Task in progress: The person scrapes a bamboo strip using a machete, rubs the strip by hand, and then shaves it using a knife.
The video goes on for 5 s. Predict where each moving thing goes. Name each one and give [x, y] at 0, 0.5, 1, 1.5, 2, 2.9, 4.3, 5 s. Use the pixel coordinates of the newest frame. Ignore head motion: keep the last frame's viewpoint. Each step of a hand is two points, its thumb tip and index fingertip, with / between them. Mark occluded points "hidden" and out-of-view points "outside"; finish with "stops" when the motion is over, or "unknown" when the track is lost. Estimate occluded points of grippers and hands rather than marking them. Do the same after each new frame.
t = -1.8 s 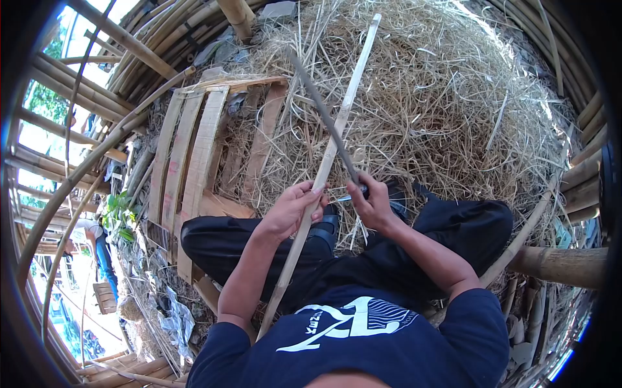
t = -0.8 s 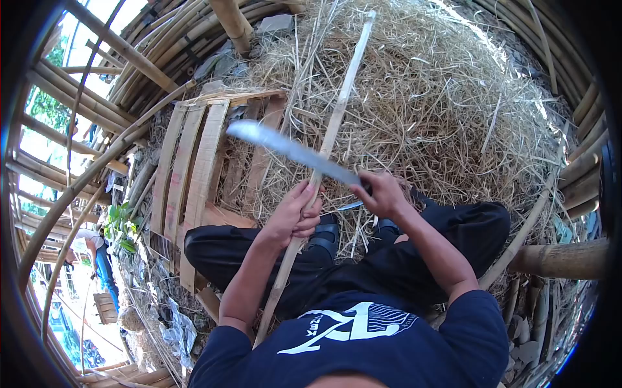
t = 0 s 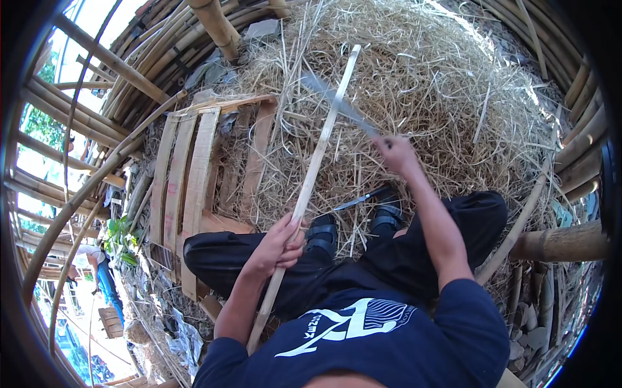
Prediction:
long pale bamboo strip: [307, 189] [315, 184] [321, 179] [322, 161] [331, 173] [311, 155] [333, 149] [351, 128]
machete with black handle: [350, 113] [386, 135] [407, 127] stops
left hand: [296, 221]/[307, 223] [303, 222]/[313, 229] [314, 202]/[324, 209] [294, 279]/[305, 284] [306, 245]/[313, 247] [293, 251]/[302, 253] [304, 280]/[300, 284] [334, 218]/[341, 215]
right hand: [373, 141]/[383, 140] [378, 165]/[383, 175] [351, 151]/[344, 168] [324, 117]/[318, 130] [331, 200]/[320, 214] [304, 163]/[297, 161] [317, 164]/[320, 166] [387, 140]/[389, 155]

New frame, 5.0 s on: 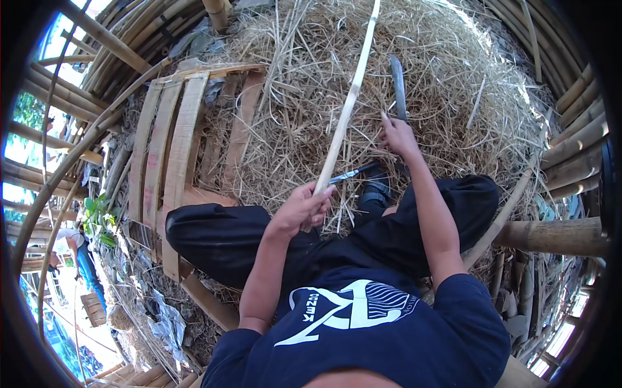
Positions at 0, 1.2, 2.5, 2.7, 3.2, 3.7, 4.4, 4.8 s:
long pale bamboo strip: [352, 99] [349, 113] [325, 120] [322, 121] stops
small knife with dark handle: [352, 174] [345, 177] [320, 194] [325, 190] [330, 177] [322, 198] [330, 184] [334, 176]
right hand: [382, 116]/[383, 131] [361, 175]/[356, 168] [325, 202]/[329, 198] [333, 196]/[339, 193] [337, 186]/[340, 183] [325, 202]/[330, 199] [333, 194]/[338, 190] [340, 189]/[343, 184]

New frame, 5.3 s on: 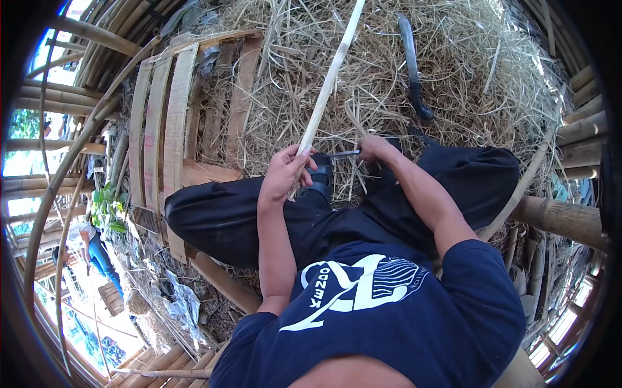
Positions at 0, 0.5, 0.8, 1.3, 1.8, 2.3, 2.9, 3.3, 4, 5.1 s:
long pale bamboo strip: [327, 85] [328, 87] [329, 86] [330, 86] [330, 86] [330, 85] [328, 71] [289, 67] [293, 77] [299, 68]
small knife with dark handle: [348, 153] [401, 141] [408, 143] [403, 150] [405, 141] [407, 144] [422, 66] [463, 67] [495, 64] [526, 41]
left hand: [307, 150]/[315, 152] [309, 150]/[316, 151] [311, 150]/[318, 150] [311, 148]/[318, 150] [311, 148]/[318, 150] [311, 149]/[319, 150] [310, 152]/[321, 142] [264, 143]/[278, 135] [270, 156]/[285, 145] [272, 161]/[286, 148]
right hand: [354, 164]/[360, 159] [417, 145]/[420, 142] [419, 147]/[422, 142] [411, 164]/[415, 163] [416, 146]/[420, 144] [417, 150]/[419, 148] [426, 79]/[429, 66] [481, 90]/[484, 72] [515, 87]/[515, 65] [545, 73]/[544, 53]

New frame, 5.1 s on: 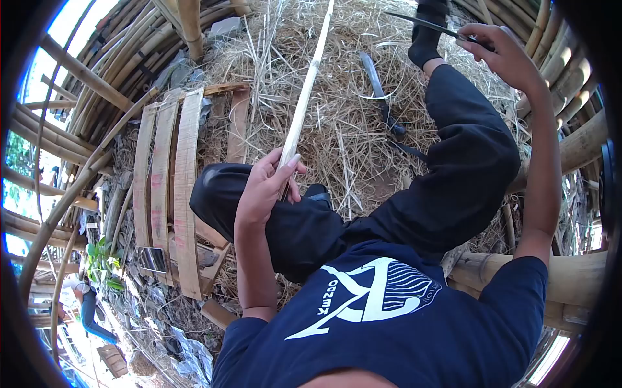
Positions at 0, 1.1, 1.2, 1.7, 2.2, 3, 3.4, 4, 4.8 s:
long pale bamboo strip: [307, 87] [335, 55] [335, 53] [335, 58] [334, 62] [335, 64] [342, 70] [336, 69] [343, 64]
small knife with dark handle: [447, 32] [337, 98] [339, 98] [339, 115] [335, 112] [335, 106] [367, 51] [335, 113] [366, 54]
left hand: [294, 160]/[301, 153] [332, 121]/[337, 120] [331, 113]/[333, 118] [337, 127]/[333, 133] [335, 126]/[334, 129] [335, 131]/[335, 133] [348, 145]/[349, 145] [338, 120]/[345, 123] [346, 123]/[352, 131]
right hand: [464, 45]/[461, 34] [355, 103]/[360, 99] [356, 106]/[365, 105] [358, 116]/[365, 113] [351, 106]/[357, 103] [354, 102]/[358, 102] [382, 58]/[385, 58] [357, 109]/[361, 108] [361, 54]/[372, 65]

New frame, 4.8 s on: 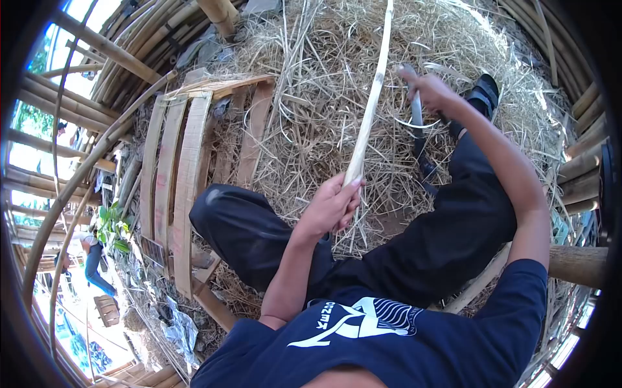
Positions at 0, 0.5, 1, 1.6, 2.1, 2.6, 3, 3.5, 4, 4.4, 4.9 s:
long pale bamboo strip: [373, 99] [389, 95] [391, 95] [387, 98] [387, 88] [365, 97] [365, 107] [365, 106] [361, 101] [360, 104] [355, 91]
small knife with dark handle: [410, 80] [412, 103] [412, 129] [409, 128] [385, 83] [359, 150] [350, 174] [348, 172] [352, 150] [366, 107] [356, 148]
left hand: [358, 181]/[363, 188] [252, 202]/[250, 180] [326, 289]/[324, 273] [169, 135]/[161, 123] [355, 177]/[345, 165] [359, 176]/[361, 169] [361, 186]/[359, 188] [358, 192]/[351, 189] [352, 182]/[345, 175] [347, 207]/[343, 204] [344, 179]/[350, 176]
right hand: [404, 79]/[414, 94] [379, 102]/[391, 110] [383, 100]/[392, 108] [378, 101]/[387, 111] [377, 95]/[384, 106] [382, 160]/[388, 158] [375, 182]/[384, 177] [368, 175]/[376, 172] [372, 145]/[378, 143] [395, 114]/[399, 111] [383, 148]/[386, 145]

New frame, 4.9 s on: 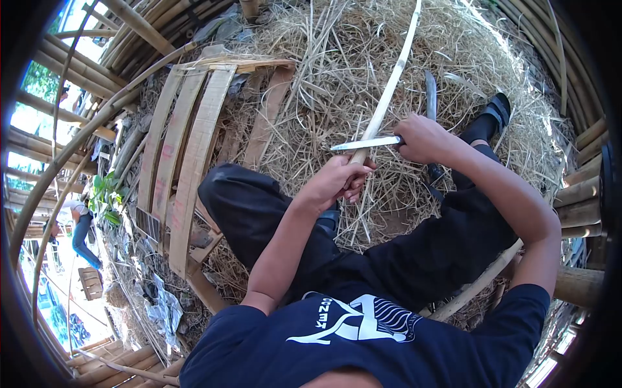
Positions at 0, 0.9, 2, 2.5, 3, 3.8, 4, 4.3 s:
long pale bamboo strip: [390, 87] [397, 94] [399, 97] [400, 93] [391, 89] stops
small knife with dark handle: [378, 142] [376, 154] [395, 133] [425, 107] [389, 115] [393, 114] [385, 128] [423, 100]
left hand: [368, 170]/[373, 168] [383, 161]/[381, 168] [378, 170]/[369, 175] [387, 170]/[381, 180] [377, 150]/[376, 161] [377, 158]/[373, 167] stops
right hand: [405, 146]/[408, 143] [393, 157]/[399, 154] [412, 134]/[417, 133] [435, 122]/[441, 122] [402, 126]/[415, 126] [406, 121]/[416, 129] [404, 131]/[411, 135] [436, 112]/[431, 110]

